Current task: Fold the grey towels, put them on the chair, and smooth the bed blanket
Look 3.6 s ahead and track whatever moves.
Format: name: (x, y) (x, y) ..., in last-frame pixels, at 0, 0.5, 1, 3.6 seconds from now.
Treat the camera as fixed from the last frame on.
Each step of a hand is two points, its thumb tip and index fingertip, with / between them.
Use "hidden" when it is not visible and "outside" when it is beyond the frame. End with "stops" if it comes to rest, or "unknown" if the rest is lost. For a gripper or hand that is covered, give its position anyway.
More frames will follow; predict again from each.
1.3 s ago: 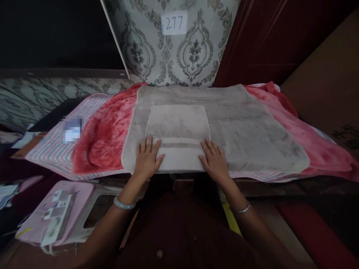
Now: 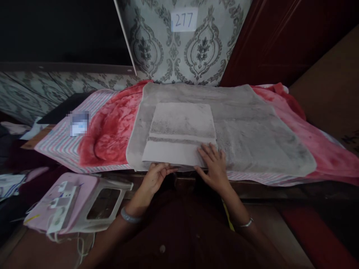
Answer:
small folded grey striped towel: (181, 135) (182, 136) (182, 136) (177, 148)
left hand: (170, 164)/(166, 164) (169, 160)/(169, 159) (164, 160)/(168, 155) unknown
right hand: (196, 164)/(196, 148) (189, 152)/(184, 152) (183, 169)/(180, 151) (221, 150)/(198, 150)

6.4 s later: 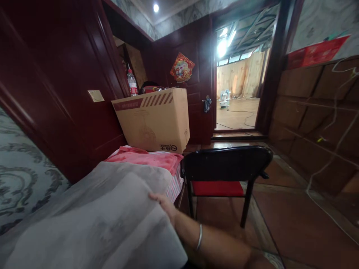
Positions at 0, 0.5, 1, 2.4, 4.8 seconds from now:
small folded grey striped towel: (104, 228) (219, 151) (232, 160) (225, 155) hidden
large grey towel: (121, 178) (121, 178) (121, 178) (121, 178) outside
right hand: (147, 195)/(138, 204) (250, 131)/(238, 130) unknown

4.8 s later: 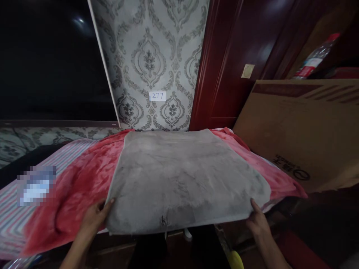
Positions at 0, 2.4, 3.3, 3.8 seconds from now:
left hand: (112, 198)/(110, 203) (135, 175)/(132, 169) (144, 145)/(140, 140) (140, 142)/(136, 140)
right hand: (246, 198)/(243, 197) (257, 186)/(261, 181) (204, 148)/(205, 143) (211, 144)/(213, 142)

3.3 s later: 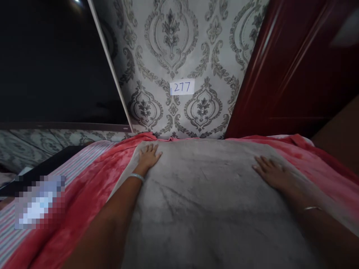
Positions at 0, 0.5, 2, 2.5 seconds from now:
large grey towel: (208, 202) (203, 199) (218, 199) (218, 199)
left hand: (161, 153)/(158, 146) (157, 149)/(153, 144) (177, 165)/(175, 156) (135, 205)/(134, 188)
right hand: (253, 166)/(254, 158) (267, 162)/(270, 156) (287, 201)/(283, 186) (289, 236)/(279, 213)

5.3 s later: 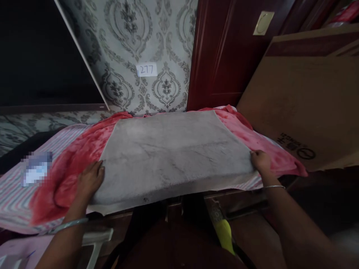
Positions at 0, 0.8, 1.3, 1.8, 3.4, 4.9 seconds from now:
left hand: (102, 167)/(103, 161) (104, 158)/(105, 155) (108, 156)/(109, 155) (101, 158)/(105, 155) (103, 161)/(104, 162) (145, 154)/(146, 155)
right hand: (252, 152)/(252, 153) (238, 142)/(240, 141) (231, 141)/(232, 136) (235, 142)/(235, 140) (238, 143)/(240, 141) (224, 144)/(224, 137)

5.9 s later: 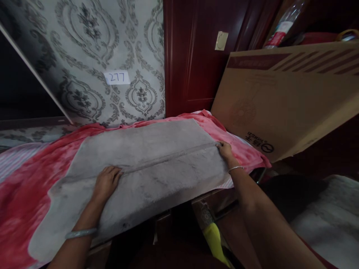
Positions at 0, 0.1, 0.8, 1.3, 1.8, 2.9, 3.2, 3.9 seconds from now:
large grey towel: (151, 164) (153, 164) (164, 164) (161, 166) (156, 166) (154, 166) (154, 164) (158, 170)
left hand: (122, 172)/(123, 173) (122, 172)/(123, 173) (101, 185)/(104, 183) (62, 192)/(66, 189) (62, 193)/(65, 192) (87, 185)/(89, 184) (77, 189)/(78, 188) (66, 195)/(69, 198)
right hand: (216, 144)/(214, 144) (216, 144)/(214, 143) (193, 157)/(190, 155) (194, 156)/(191, 153) (193, 155)/(191, 152) (206, 151)/(203, 149) (208, 150)/(204, 149) (213, 155)/(208, 154)

